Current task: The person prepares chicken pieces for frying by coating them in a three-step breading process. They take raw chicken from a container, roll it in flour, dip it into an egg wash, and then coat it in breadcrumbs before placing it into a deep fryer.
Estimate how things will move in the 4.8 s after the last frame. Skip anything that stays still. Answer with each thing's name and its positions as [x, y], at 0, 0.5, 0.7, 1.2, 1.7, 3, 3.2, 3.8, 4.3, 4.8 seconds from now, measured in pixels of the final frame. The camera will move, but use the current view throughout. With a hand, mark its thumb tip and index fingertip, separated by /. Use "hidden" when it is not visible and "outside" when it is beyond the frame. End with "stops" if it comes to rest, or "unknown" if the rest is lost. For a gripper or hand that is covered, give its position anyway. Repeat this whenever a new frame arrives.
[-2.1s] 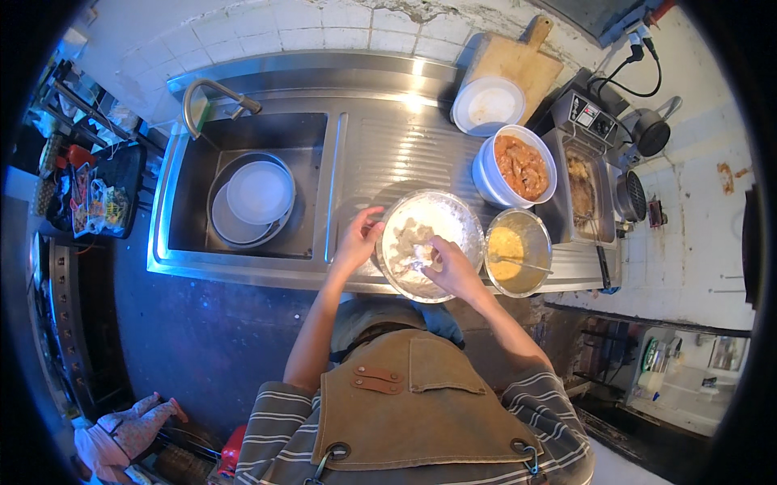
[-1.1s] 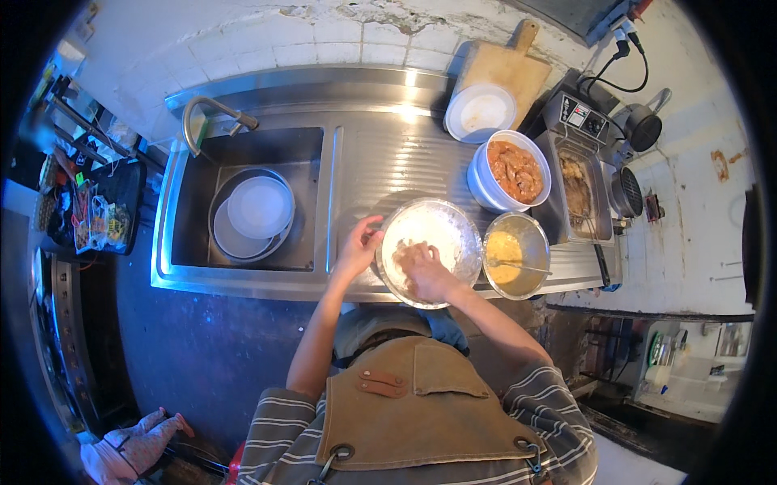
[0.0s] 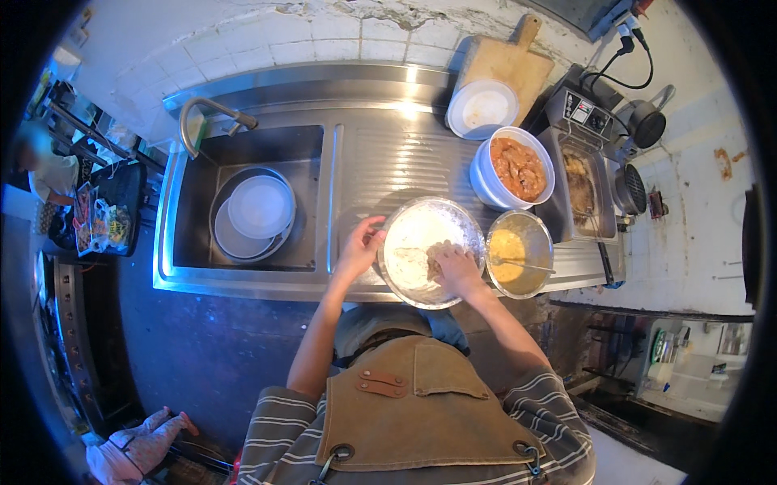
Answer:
flour-coated chicken piece: [419, 261] [422, 251] [408, 257] [435, 244] [428, 252] [444, 243] [441, 253] [438, 260] [438, 264] [454, 243]
right hand: [440, 274]/[439, 250] [424, 266]/[423, 239] [411, 274]/[400, 252] [446, 250]/[442, 242] [458, 257]/[449, 242] [450, 256]/[443, 242] [452, 270]/[443, 258] [435, 268]/[448, 250] [449, 267]/[450, 252] [463, 251]/[462, 237]

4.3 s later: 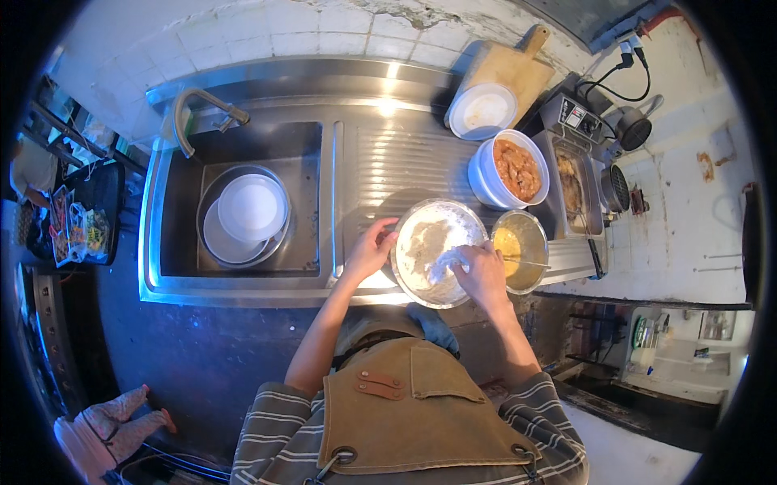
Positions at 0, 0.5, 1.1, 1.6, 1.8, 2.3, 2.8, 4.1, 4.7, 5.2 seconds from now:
flour-coated chicken piece: [444, 264] [458, 243] [547, 221] [588, 183] [564, 171] hidden hidden hidden hidden hidden
marinated chicken piece: hidden hidden hidden hidden hidden hidden hidden [519, 163] [534, 168] [516, 149]
left hand: [397, 236]/[397, 221] [397, 237]/[398, 220] [387, 233]/[388, 219] [373, 231]/[369, 218] [369, 234]/[363, 220] [364, 239]/[359, 226] [370, 237]/[366, 222] [377, 236]/[374, 223] [380, 237]/[379, 225] [382, 237]/[380, 225]
right hand: [455, 266]/[456, 252] [467, 250]/[466, 237] [558, 231]/[558, 214] [595, 186]/[594, 175] [574, 175]/[573, 165] [593, 171]/[593, 162] [530, 170]/[530, 162] [514, 165]/[517, 164] [539, 172]/[538, 166] [525, 157]/[514, 147]

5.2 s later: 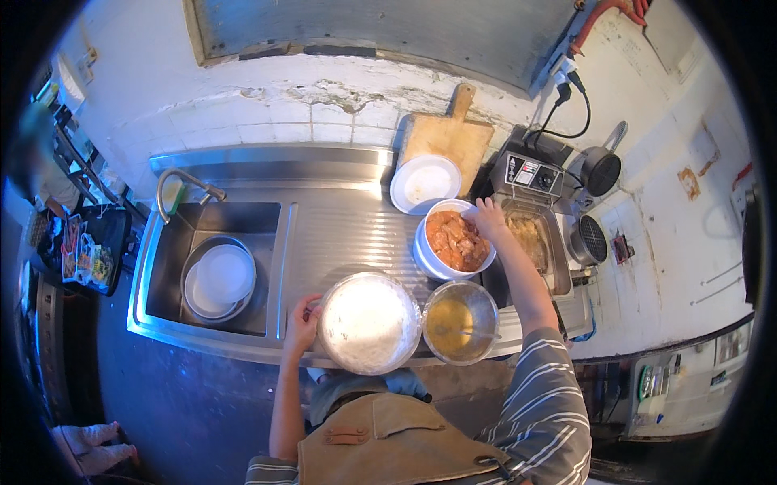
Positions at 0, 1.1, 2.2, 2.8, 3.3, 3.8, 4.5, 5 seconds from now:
marinated chicken piece: [469, 218] [488, 232] [355, 343] [378, 338] [381, 319] [365, 311] [387, 326] [383, 320]
left hand: [320, 308]/[321, 297] [323, 308]/[324, 298] [326, 309]/[324, 295] [327, 311]/[323, 295] [312, 310]/[310, 294] [310, 301]/[303, 285] [323, 305]/[321, 287] [322, 306]/[321, 290]
right hand: [478, 224]/[466, 216] [498, 231]/[491, 220] [368, 344]/[360, 328] [387, 346]/[373, 337] [367, 328]/[373, 316] [360, 331]/[361, 324] [388, 338]/[385, 322] [387, 334]/[382, 326]

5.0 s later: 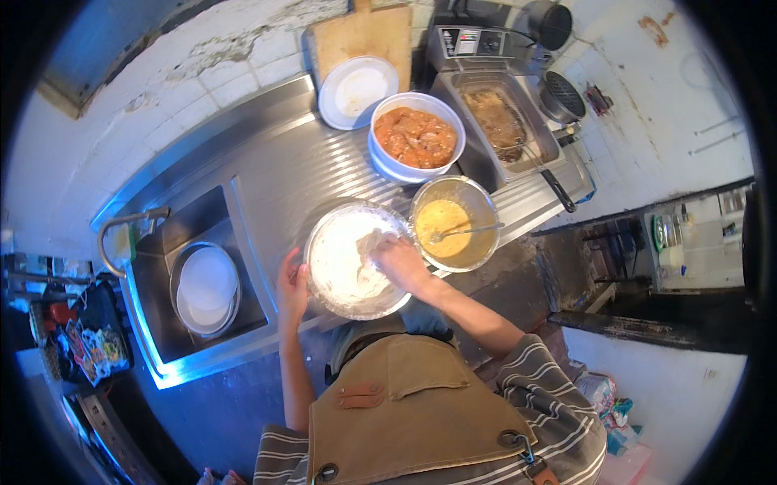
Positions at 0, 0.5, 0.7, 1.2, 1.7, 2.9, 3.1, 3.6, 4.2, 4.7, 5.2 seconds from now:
marinated chicken piece: [373, 252] [369, 253] [387, 249] [445, 210] [432, 224] [443, 222] [446, 206] [437, 216] [459, 203] [441, 219] [464, 209]
right hand: [382, 265]/[374, 258] [384, 266]/[371, 256] [405, 258]/[390, 246] [458, 211]/[453, 202] [436, 227]/[432, 221] [446, 226]/[441, 213] [448, 213]/[444, 199] [440, 224]/[437, 211] [457, 223]/[455, 209] [450, 220]/[451, 210] [473, 210]/[469, 195]

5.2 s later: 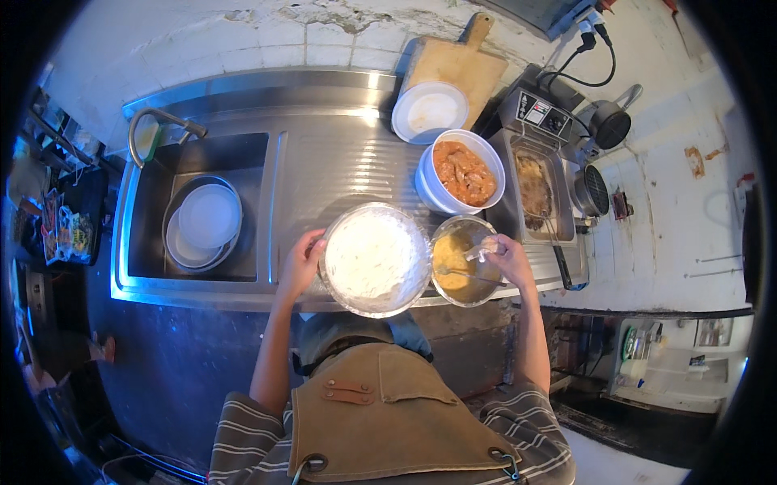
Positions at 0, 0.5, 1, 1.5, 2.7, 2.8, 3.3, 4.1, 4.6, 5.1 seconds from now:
marinated chicken piece: [478, 252] [485, 243] [480, 240] [484, 239] [370, 280] [368, 279] [361, 276] [376, 266] [368, 274] [392, 277]
right hand: [486, 256]/[487, 241] [486, 254]/[492, 236] [480, 250]/[484, 233] [482, 246]/[487, 232] [381, 274]/[381, 261] [376, 268]/[375, 253] [377, 289]/[361, 279] [388, 275]/[379, 260] [384, 267]/[369, 249] [394, 286]/[396, 265]

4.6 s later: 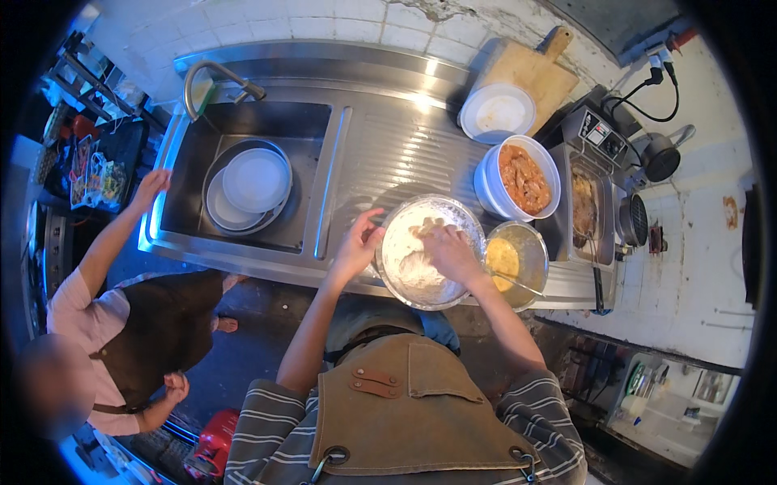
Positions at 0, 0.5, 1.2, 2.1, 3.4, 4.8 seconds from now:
marinated chicken piece: [415, 263] [436, 270] [419, 249] [445, 261] [481, 247] [598, 191]
left hand: [384, 232]/[383, 212] [385, 231]/[384, 211] [385, 232]/[386, 214] [386, 231]/[387, 215] [373, 227]/[376, 213] [363, 229]/[362, 213]
right hand: [433, 259]/[420, 239] [437, 279]/[442, 259] [433, 264]/[432, 238] [445, 271]/[439, 254] [496, 254]/[492, 240] [599, 192]/[601, 182]

